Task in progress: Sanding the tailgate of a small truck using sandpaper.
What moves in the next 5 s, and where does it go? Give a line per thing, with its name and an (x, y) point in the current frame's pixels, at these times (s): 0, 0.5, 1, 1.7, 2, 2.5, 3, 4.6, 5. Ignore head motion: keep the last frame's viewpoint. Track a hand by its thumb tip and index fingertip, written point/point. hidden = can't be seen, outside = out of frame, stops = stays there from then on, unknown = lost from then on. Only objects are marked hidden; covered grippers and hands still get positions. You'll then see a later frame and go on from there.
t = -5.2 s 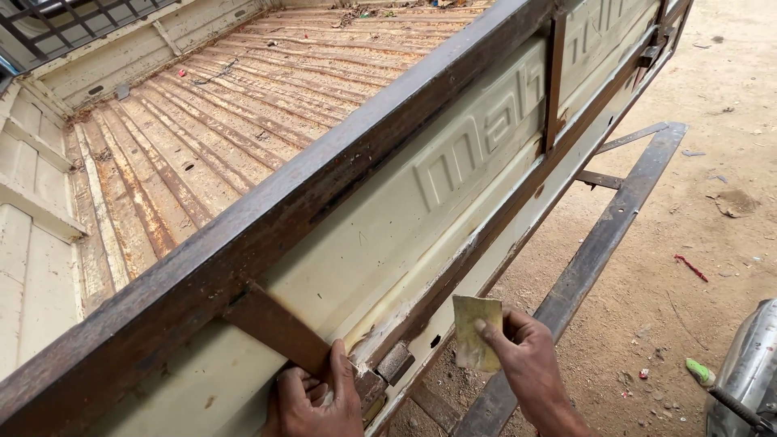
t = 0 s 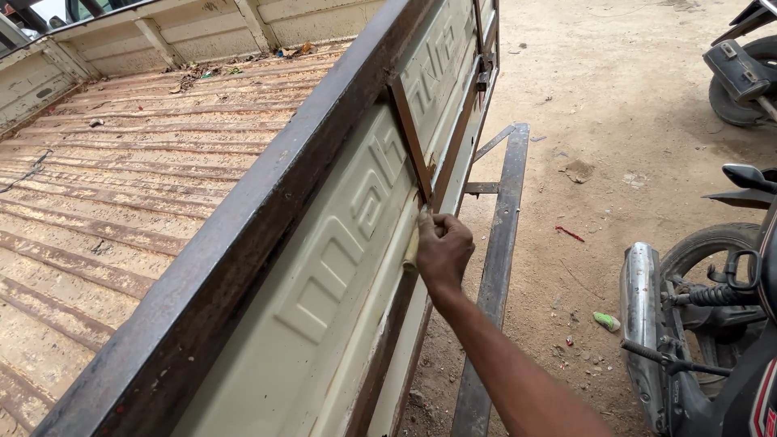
yellowish piece of sandpaper: (412, 250) (425, 236) (426, 232) (403, 265) (411, 270) (392, 326) (388, 319) (435, 201) (446, 204)
right hand: (415, 245)/(411, 257) (430, 219)/(426, 233) (435, 206)/(431, 218) (403, 231)/(406, 242) (422, 232)/(423, 244) (411, 263)/(412, 277) (402, 286)/(405, 298) (438, 183)/(439, 197) (452, 182)/(453, 192)

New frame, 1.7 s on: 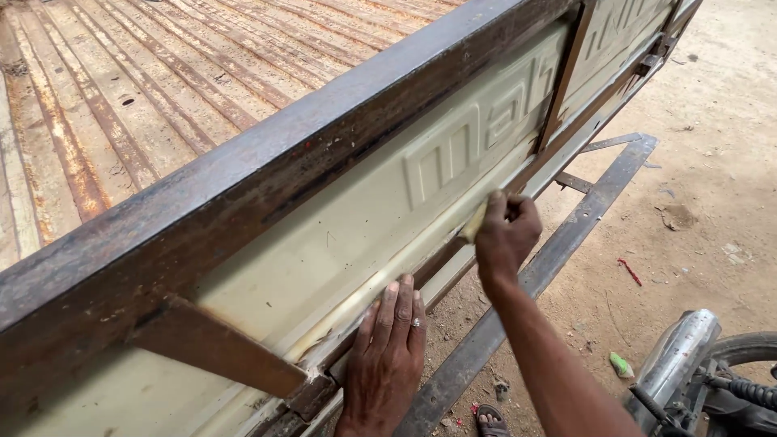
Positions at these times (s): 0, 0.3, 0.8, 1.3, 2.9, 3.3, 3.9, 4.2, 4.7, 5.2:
yellowish piece of sandpaper: (474, 223) (479, 232) (436, 273) (436, 265) (539, 176) (548, 186) (519, 210) (485, 251) (442, 276) (410, 312)
left hand: (406, 333)/(409, 294) (403, 321)/(407, 280) (417, 316)/(414, 273) (419, 317)/(421, 279) unknown
right hand: (491, 191)/(488, 202) (511, 201)/(505, 213) (484, 225)/(478, 238) (466, 242)/(462, 254) (553, 159)/(545, 174) (567, 166)/(562, 177) (535, 202)/(519, 185) (490, 250)/(474, 257) (448, 275)/(427, 282) (421, 315)/(396, 326)

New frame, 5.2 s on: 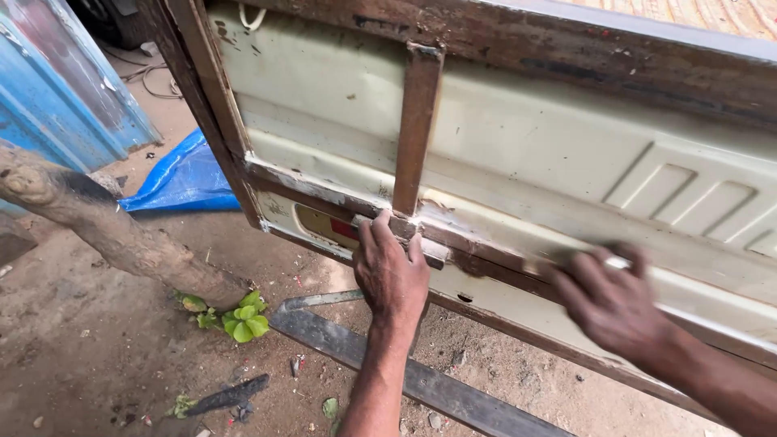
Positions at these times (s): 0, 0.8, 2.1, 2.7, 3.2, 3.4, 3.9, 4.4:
yellowish piece of sandpaper: (538, 267) (428, 225) (502, 247) (441, 235) (442, 220) (568, 262) (568, 272) hidden
left hand: (415, 238)/(383, 212) (424, 244)/(394, 223) (427, 238)/(395, 217) (435, 239)/(403, 221) (435, 237)/(404, 222) (439, 233)/(407, 215) (445, 238)/(414, 219) (440, 227)/(408, 212)
right hand: (539, 280)/(521, 259) (454, 256)/(452, 237) (516, 258)/(504, 246) (476, 250)/(466, 239) (468, 245)/(459, 236) (569, 271)/(559, 266) (570, 297)/(564, 282) (512, 261)/(501, 240)

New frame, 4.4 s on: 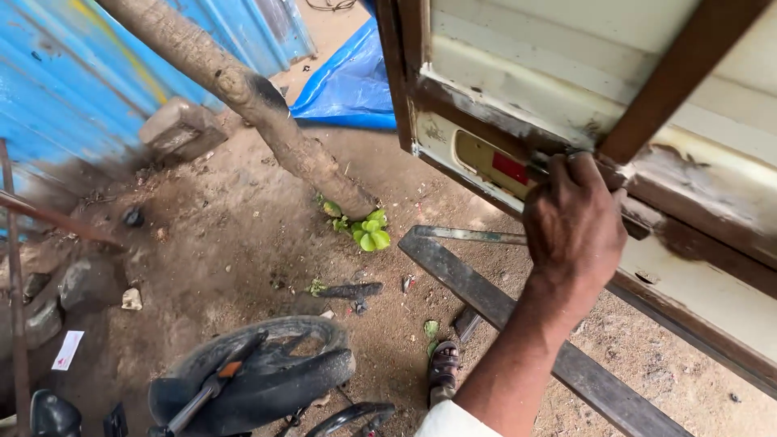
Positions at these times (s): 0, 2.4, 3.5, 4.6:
yellowish piece of sandpaper: hidden outside outside (746, 265)
left hand: (620, 195)/(583, 166) (734, 342)/(776, 284) (615, 252)/(645, 246) (553, 230)/(566, 220)
right hand: (713, 267)/(703, 236) outside outside/(749, 301) (753, 233)/(725, 256)

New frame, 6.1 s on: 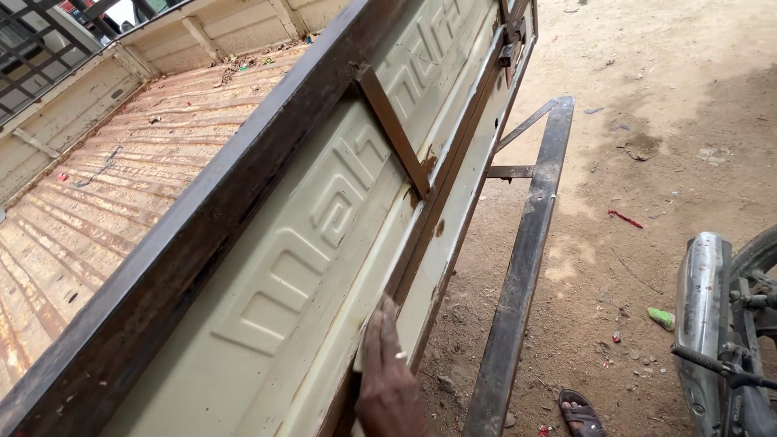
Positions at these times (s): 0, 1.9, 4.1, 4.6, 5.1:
yellowish piece of sandpaper: (365, 347) (425, 374) (394, 341) (411, 280) (405, 277)
right hand: (392, 344)/(392, 308) (419, 389)/(414, 361) (392, 318)/(397, 326) (409, 299)/(426, 268) (394, 290)/(412, 263)

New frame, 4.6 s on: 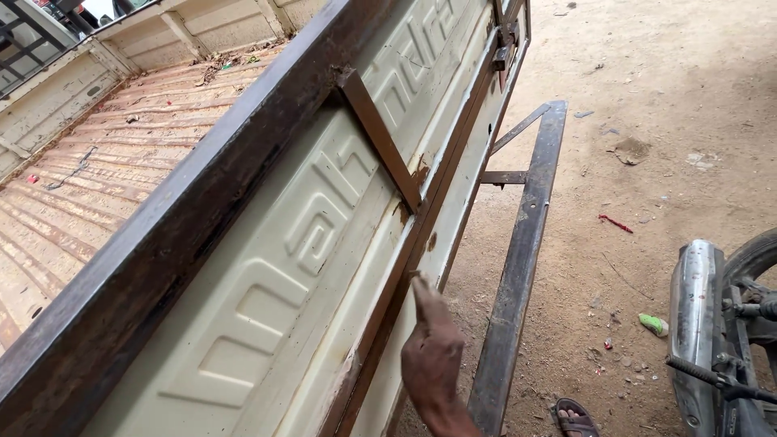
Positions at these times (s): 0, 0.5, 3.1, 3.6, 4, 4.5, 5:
yellowish piece of sandpaper: (421, 289) (414, 286) (439, 226) (434, 244) (435, 229) (478, 244) (459, 250)
left hand: (366, 402)/(384, 373) (371, 358)/(393, 338) unknown
right hand: (420, 309)/(436, 276) (403, 300)/(420, 271) (430, 206)/(439, 213) (430, 210)/(438, 222) (423, 216)/(433, 226) (476, 235)/(473, 233) (467, 232)/(445, 245)

